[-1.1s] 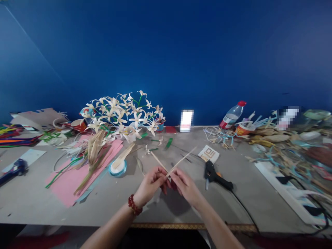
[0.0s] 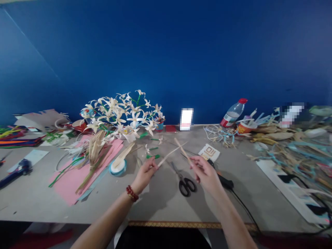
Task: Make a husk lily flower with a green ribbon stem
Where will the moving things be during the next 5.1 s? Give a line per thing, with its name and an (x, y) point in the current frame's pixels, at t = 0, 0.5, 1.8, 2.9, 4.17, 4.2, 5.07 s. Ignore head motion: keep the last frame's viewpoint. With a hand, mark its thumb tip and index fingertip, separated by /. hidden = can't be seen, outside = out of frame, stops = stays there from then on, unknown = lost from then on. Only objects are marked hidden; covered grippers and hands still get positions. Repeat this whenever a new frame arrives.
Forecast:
pale corn husk strip: (166, 157) (165, 147) (178, 170) (174, 170) (184, 169) (182, 167) (177, 173)
thin wooden stick: (186, 155) (184, 159) (168, 170) (165, 171) (166, 174) (167, 173) (171, 168)
left hand: (160, 166)/(157, 170) (158, 163)/(159, 166) (171, 178)/(170, 183) (166, 178)/(166, 183) (165, 178)/(167, 183) (166, 178)/(167, 183) (163, 177)/(164, 179)
right hand: (190, 163)/(190, 161) (189, 167)/(186, 167) (174, 177)/(176, 189) (170, 178)/(172, 189) (167, 184)/(168, 189) (167, 184)/(168, 188) (174, 176)/(174, 189)

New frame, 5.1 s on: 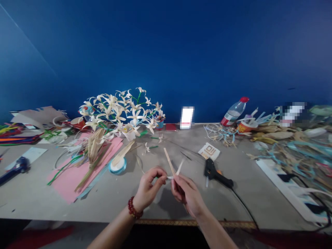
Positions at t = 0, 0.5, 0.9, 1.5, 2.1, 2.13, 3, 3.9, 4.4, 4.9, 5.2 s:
pale corn husk strip: (177, 172) (184, 165) (186, 164) (190, 162) (179, 163) (178, 162) (169, 173) (165, 168) (168, 176) (172, 164) (168, 165)
thin wooden stick: (172, 167) (177, 163) (290, 167) (180, 163) (169, 165) (168, 165) (175, 167) (160, 167) (174, 172) (166, 163) (161, 168)
short green ribbon piece: hidden (163, 169) (163, 154) (156, 145) stops
left hand: (163, 175)/(165, 178) (164, 178)/(165, 169) (159, 156)/(160, 157) (173, 169)/(176, 171) (169, 171)/(169, 177) (168, 171)/(169, 176) (156, 170)/(156, 174) (159, 174)/(159, 177) (158, 170)/(157, 174) (161, 171)/(159, 174) (162, 173)/(162, 175)
right hand: (174, 175)/(174, 188) (179, 170)/(177, 181) (277, 160)/(263, 171) (184, 171)/(182, 181) (172, 174)/(171, 186) (172, 173)/(171, 186) (179, 170)/(185, 187) (167, 171)/(169, 189) (179, 174)/(185, 193) (170, 174)/(171, 183) (166, 173)/(166, 185)

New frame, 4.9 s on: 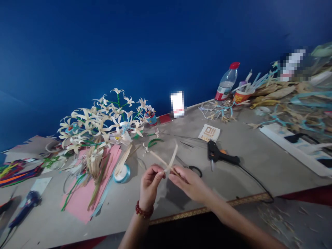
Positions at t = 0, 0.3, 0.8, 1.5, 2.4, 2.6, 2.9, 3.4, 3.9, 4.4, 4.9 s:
pale corn husk strip: (171, 161) (168, 163) (168, 163) (172, 175) (172, 161) (173, 160) (169, 162) (173, 172) (175, 173) (165, 161) (171, 160)
thin wooden stick: (164, 163) (161, 168) (161, 168) (179, 173) (160, 165) (160, 164) (160, 167) (171, 168) (189, 167) (184, 142) (173, 150)
left hand: (161, 171)/(161, 175) (163, 173)/(164, 175) (165, 175)/(164, 178) (161, 173)/(160, 176) (163, 172)/(162, 173) (164, 173)/(163, 174) (165, 173)/(165, 175) (161, 171)/(160, 173) (159, 170)/(159, 172) (156, 172)/(155, 174) (166, 176)/(165, 175)
right hand: (170, 174)/(174, 181) (166, 172)/(170, 183) (166, 175)/(171, 185) (182, 172)/(192, 190) (167, 175)/(164, 175) (167, 175)/(164, 177) (167, 172)/(172, 184) (176, 171)/(184, 189) (194, 164)/(205, 185) (189, 151)/(185, 143) (171, 168)/(171, 170)

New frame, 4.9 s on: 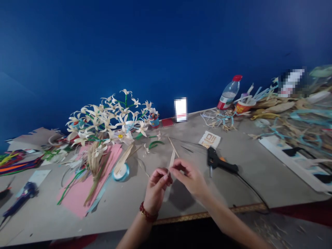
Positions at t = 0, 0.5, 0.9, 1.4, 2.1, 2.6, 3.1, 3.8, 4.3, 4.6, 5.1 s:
pale corn husk strip: (172, 162) (166, 166) (156, 166) (153, 165) (152, 165) (153, 167) (153, 166) (155, 165) (155, 165) (160, 168) (170, 181)
black-handled scissors: (188, 171) (188, 171) (188, 171) (188, 171) (189, 174) (188, 180) (177, 192) (179, 192) (182, 189) (186, 175) (180, 180)
left hand: (166, 177)/(165, 176) (165, 175)/(165, 177) (157, 174)/(156, 176) (156, 169)/(154, 171) (155, 169)/(154, 170) (153, 169)/(152, 170) (154, 167)/(152, 168) (156, 167)/(155, 167) (157, 168)/(155, 169) (163, 173)/(162, 175) (168, 184)/(171, 183)
right hand: (172, 169)/(172, 172) (170, 176)/(171, 178) (187, 174)/(183, 168) (187, 172)/(182, 168) (198, 180)/(197, 176) (193, 185)/(196, 186) (181, 205)/(181, 197) (181, 202)/(182, 199) (179, 195)/(181, 192) (173, 182)/(177, 175) (172, 187)/(176, 181)

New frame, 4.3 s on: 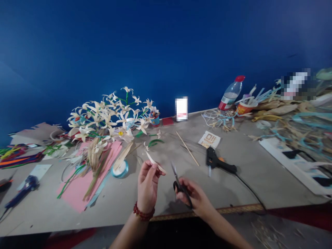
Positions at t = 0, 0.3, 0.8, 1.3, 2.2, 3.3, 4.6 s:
pale corn husk strip: (154, 163) (159, 166) (168, 178) (161, 167) (162, 170) (169, 169) (173, 166)
black-handled scissors: (179, 185) (184, 171) (178, 176) (171, 184) (173, 185) (195, 173) (188, 164)
left hand: (156, 165)/(154, 166) (161, 170)/(160, 172) (166, 182)/(169, 180) (158, 168)/(160, 172) (160, 170)/(161, 174) (162, 171)/(164, 174) (171, 176)/(170, 178)
right hand: (176, 192)/(178, 189) (171, 179)/(175, 173) (170, 184)/(174, 178) (167, 192)/(171, 189) (173, 193)/(177, 192) (178, 178)/(182, 174) (175, 167)/(179, 164)

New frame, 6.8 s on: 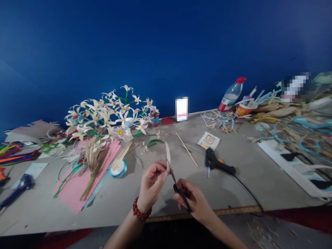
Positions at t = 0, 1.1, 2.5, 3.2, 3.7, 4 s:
pale corn husk strip: (168, 157) (168, 176) (163, 169) stops
black-handled scissors: (176, 187) (179, 167) (181, 187) stops
left hand: (166, 172)/(167, 176) (168, 179)/(165, 181) (164, 170)/(163, 171) stops
right hand: (174, 193)/(180, 195) (169, 178)/(174, 170) (179, 199)/(184, 196) (176, 199)/(186, 193) stops

